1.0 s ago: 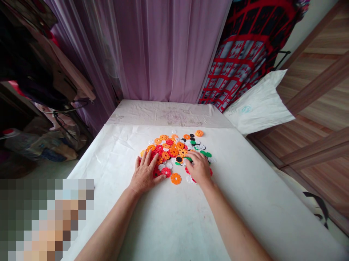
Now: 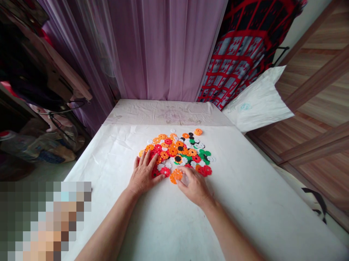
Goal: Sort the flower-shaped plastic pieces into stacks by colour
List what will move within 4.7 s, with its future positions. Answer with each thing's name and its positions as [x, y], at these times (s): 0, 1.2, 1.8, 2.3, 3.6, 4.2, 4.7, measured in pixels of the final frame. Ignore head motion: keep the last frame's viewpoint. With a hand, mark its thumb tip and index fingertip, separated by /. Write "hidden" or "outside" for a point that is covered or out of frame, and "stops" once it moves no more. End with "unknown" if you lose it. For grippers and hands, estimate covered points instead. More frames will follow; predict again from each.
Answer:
orange flower piece: hidden hidden [179, 158] [179, 159] [180, 159] [176, 176] [175, 178]
right hand: [180, 177]/[178, 167] [178, 164]/[174, 158] [183, 162]/[181, 156] [178, 163]/[177, 156] [179, 163]/[177, 154] [177, 179]/[175, 165] [176, 181]/[172, 168]

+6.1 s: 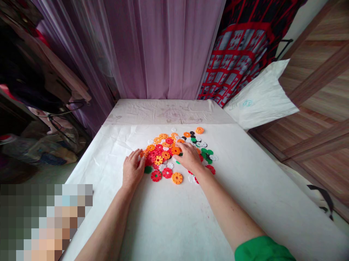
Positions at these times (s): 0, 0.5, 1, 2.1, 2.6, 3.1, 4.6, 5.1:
orange flower piece: [176, 150] [178, 176] [178, 177] [177, 177] [177, 177] [177, 177] hidden hidden
orange flower piece: [166, 155] [166, 155] [166, 155] [166, 155] [169, 156] [170, 157] [178, 176] [178, 176]
right hand: [176, 155]/[174, 145] [181, 181]/[177, 168] [178, 181]/[175, 169] [169, 160]/[162, 151] [170, 162]/[166, 152] [168, 162]/[166, 154] [176, 180]/[173, 165] [174, 176]/[172, 165]

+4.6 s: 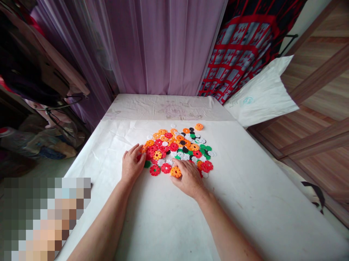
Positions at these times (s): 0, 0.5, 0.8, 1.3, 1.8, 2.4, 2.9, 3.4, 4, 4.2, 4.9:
light orange flower piece: [158, 155] [158, 155] [158, 155] [162, 150] [177, 171] [176, 172] [176, 172] [175, 172] [175, 172] [175, 172] hidden
orange flower piece: hidden hidden hidden hidden [200, 163] [200, 163] [200, 163] [200, 163] [201, 163] [202, 163] [177, 170]
right hand: [174, 174]/[171, 160] [172, 171]/[171, 160] [160, 158]/[157, 151] [162, 154]/[161, 145] [180, 174]/[177, 163] [178, 175]/[177, 164] [176, 176]/[178, 164] [205, 167]/[203, 160] [203, 167]/[201, 162] [202, 167]/[201, 160] [179, 175]/[175, 163]

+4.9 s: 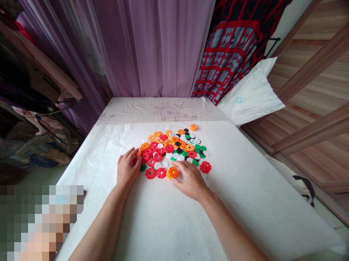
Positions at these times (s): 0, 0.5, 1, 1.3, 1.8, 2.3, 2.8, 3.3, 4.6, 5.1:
orange flower piece: [190, 148] [190, 148] [190, 148] [190, 148] [191, 147] [172, 171] [172, 173] [171, 173] hidden hidden
orange flower piece: hidden hidden hidden [183, 145] [183, 145] [183, 145] [183, 145] [183, 145] [173, 172] [172, 173]
right hand: [175, 176]/[170, 165] [174, 177]/[170, 165] [176, 176]/[173, 164] [191, 153]/[189, 148] [190, 151]/[189, 142] [174, 176]/[171, 163] [173, 176]/[170, 164] [174, 173]/[172, 161] [177, 177]/[172, 163] [175, 176]/[171, 163]

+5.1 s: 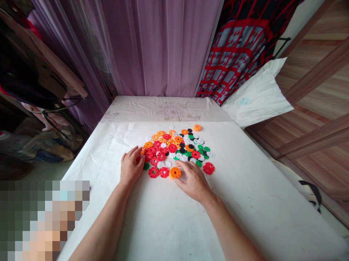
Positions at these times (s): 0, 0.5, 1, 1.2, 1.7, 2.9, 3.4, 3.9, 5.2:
stack of orange flower pieces: hidden [175, 173] [175, 173] [182, 166] [208, 134] [204, 128] stops
orange flower piece: hidden [189, 148] [189, 148] [189, 148] [189, 148] [189, 148] [189, 148] [189, 148] [176, 166]
left hand: [143, 156]/[142, 149] [142, 156]/[142, 149] [142, 156]/[142, 149] [142, 156]/[142, 149] [141, 156]/[140, 150] [141, 158]/[139, 151] [142, 156]/[142, 150] [149, 158]/[148, 148] [168, 176]/[171, 166]
right hand: [178, 176]/[174, 162] [175, 178]/[175, 160] [175, 177]/[175, 161] [182, 171]/[184, 154] [206, 139]/[211, 128] [202, 132]/[207, 123] [206, 139]/[205, 138] [191, 152]/[186, 146] [177, 170]/[173, 156]

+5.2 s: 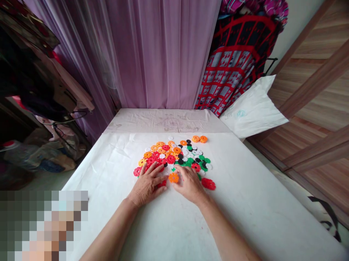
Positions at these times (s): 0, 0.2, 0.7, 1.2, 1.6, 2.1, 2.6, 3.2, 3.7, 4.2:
orange flower piece: [177, 150] [177, 150] [177, 150] [178, 151] [174, 178] [174, 178] [174, 178] [174, 178] [174, 178] hidden
orange flower piece: hidden hidden hidden hidden [176, 156] [176, 156] [176, 156] [182, 156] [182, 155] [173, 176]
left hand: [166, 188]/[169, 178] [163, 183]/[166, 174] [154, 169]/[155, 164] [142, 163]/[141, 157] stops
right hand: [175, 182]/[172, 168] [174, 180]/[172, 167] [181, 158]/[179, 152] [178, 153]/[178, 145] [176, 181]/[174, 168] [174, 180]/[173, 168] [179, 164]/[175, 163] [189, 157]/[187, 160] [182, 157]/[182, 150] [176, 180]/[172, 168]

